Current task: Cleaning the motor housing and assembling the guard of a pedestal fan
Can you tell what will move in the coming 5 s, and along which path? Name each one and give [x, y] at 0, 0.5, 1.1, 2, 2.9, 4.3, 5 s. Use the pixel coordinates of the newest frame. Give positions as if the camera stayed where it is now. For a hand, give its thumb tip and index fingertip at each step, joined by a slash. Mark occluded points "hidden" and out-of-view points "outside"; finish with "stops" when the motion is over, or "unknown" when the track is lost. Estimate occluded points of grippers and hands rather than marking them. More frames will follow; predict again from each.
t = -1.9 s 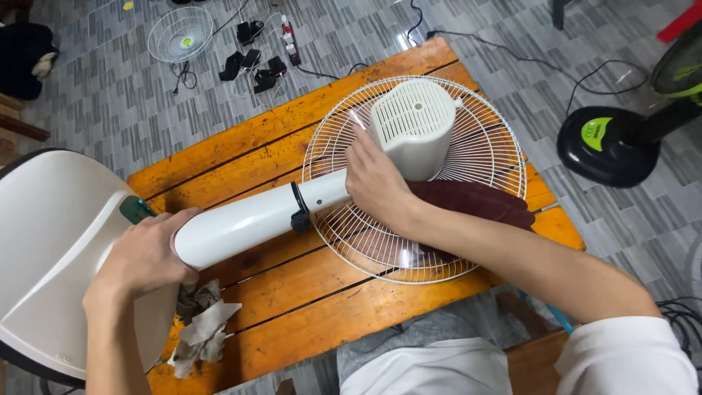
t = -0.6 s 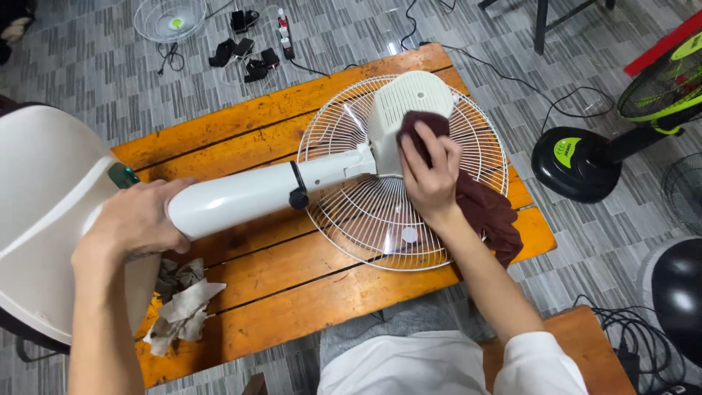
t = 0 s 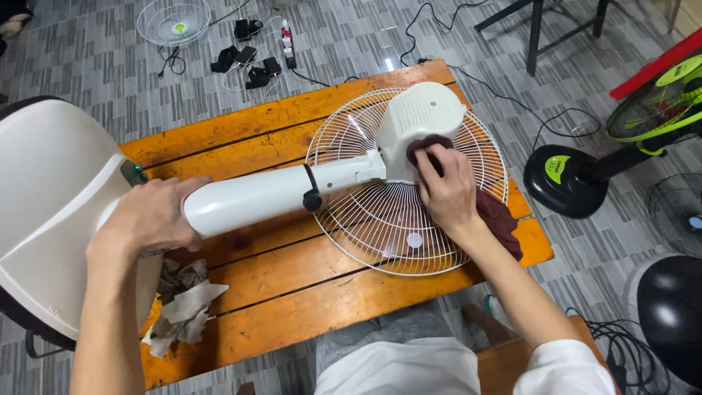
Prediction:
white pedestal fan: [287, 189] [287, 187] [284, 185] [288, 183] [280, 177] [275, 176] [272, 172]
maroon cloth: [483, 206] [474, 204] [477, 204] [469, 217] [450, 221] [457, 247] [452, 238]
left hand: [188, 247]/[205, 179] [190, 246]/[204, 180] [186, 245]/[203, 182] [183, 238]/[208, 176] [209, 201]/[212, 163] [200, 195]/[207, 164] [199, 196]/[206, 164]
right hand: [422, 169]/[419, 153] [400, 174]/[394, 170] [408, 176]/[400, 167] [391, 189]/[384, 179] [344, 175]/[339, 172] [355, 197]/[352, 194] [367, 194]/[367, 190]

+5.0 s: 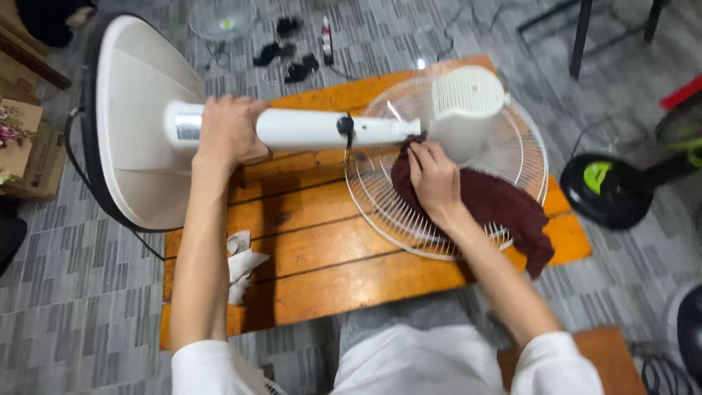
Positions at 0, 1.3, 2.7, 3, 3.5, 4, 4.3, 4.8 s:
right hand: [409, 155]/[409, 151] [394, 164]/[391, 153] [397, 146]/[396, 145] [394, 145]/[395, 144] [392, 146]/[392, 144] [396, 144]/[398, 145] stops

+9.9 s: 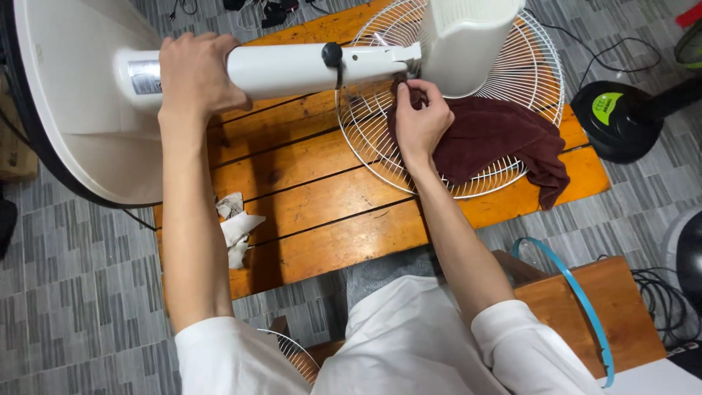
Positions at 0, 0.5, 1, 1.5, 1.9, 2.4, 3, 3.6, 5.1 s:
white pedestal fan: [307, 67] [314, 64] [318, 64] [327, 55] [329, 54] [326, 62] [298, 70] [289, 67] [308, 70]
maroon cloth: [489, 133] [489, 133] [482, 137] [485, 130] [478, 130] [483, 135] [468, 131] [478, 124] [492, 127]
left hand: [236, 93]/[233, 51] [241, 92]/[232, 45] [242, 92]/[245, 43] [261, 93]/[240, 64] [264, 97]/[246, 64] [255, 98]/[251, 49] [235, 92]/[235, 50] [240, 102]/[233, 50] [350, 80]/[334, 45]
right hand: [403, 87]/[408, 83] [406, 77]/[408, 79] [420, 84]/[427, 68] [420, 82]/[427, 83] [390, 76]/[404, 66] [383, 90]/[391, 85] [351, 100]/[340, 80] [356, 69]/[343, 36] [375, 60]/[358, 49]

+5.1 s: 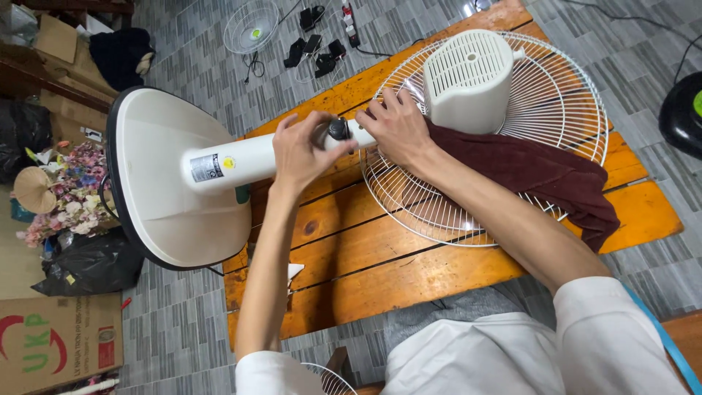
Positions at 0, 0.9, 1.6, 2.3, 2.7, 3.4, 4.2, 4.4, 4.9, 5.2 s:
white pedestal fan: [318, 143] [323, 143] [325, 148] [324, 149] [323, 150] [329, 146] [308, 155] stops
maroon cloth: [516, 165] [526, 164] [537, 171] [544, 165] [541, 165] [543, 162] [583, 155] [596, 148] [613, 143] [610, 126]
left hand: [354, 148]/[334, 121] [347, 140]/[340, 116] [320, 168]/[314, 130] [343, 142]/[340, 121] [344, 146]/[340, 122] [358, 171]/[332, 116] [308, 173]/[297, 138] [307, 173]/[295, 137] [298, 164]/[290, 133] [302, 170]/[291, 137]
right hand: [383, 117]/[364, 112] [384, 128]/[367, 111] [394, 126]/[377, 116] [397, 135]/[381, 114] [394, 136]/[382, 115] [407, 135]/[386, 115] [450, 126]/[429, 106] [459, 121]/[437, 100] [464, 104]/[451, 85] [465, 96]/[447, 80]

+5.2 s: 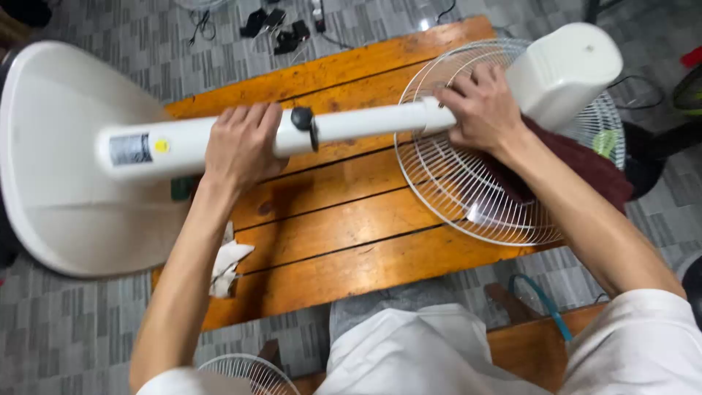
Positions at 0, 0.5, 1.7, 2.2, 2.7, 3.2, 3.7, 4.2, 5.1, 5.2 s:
white pedestal fan: [283, 133] [277, 139] [276, 138] [272, 141] [276, 139] [275, 143] [273, 141] [274, 140] [275, 138] [275, 145]
maroon cloth: [570, 160] [565, 159] [417, 124] [361, 167] [364, 161] [358, 162] [438, 191] [435, 145] [434, 175] [468, 168]
left hand: [277, 151]/[273, 112] [271, 161]/[267, 120] [271, 154]/[264, 115] [265, 159]/[263, 117] [265, 159]/[267, 117] [266, 161]/[266, 121] [269, 152]/[265, 117] [264, 158]/[266, 121] stops
right hand: [450, 108]/[438, 88] [449, 113]/[435, 91] [407, 133]/[399, 102] [362, 123]/[370, 101] [368, 133]/[360, 111] [367, 137]/[358, 122] [498, 158]/[460, 149] [389, 131]/[377, 116] [466, 139]/[479, 126] [526, 121]/[528, 113]

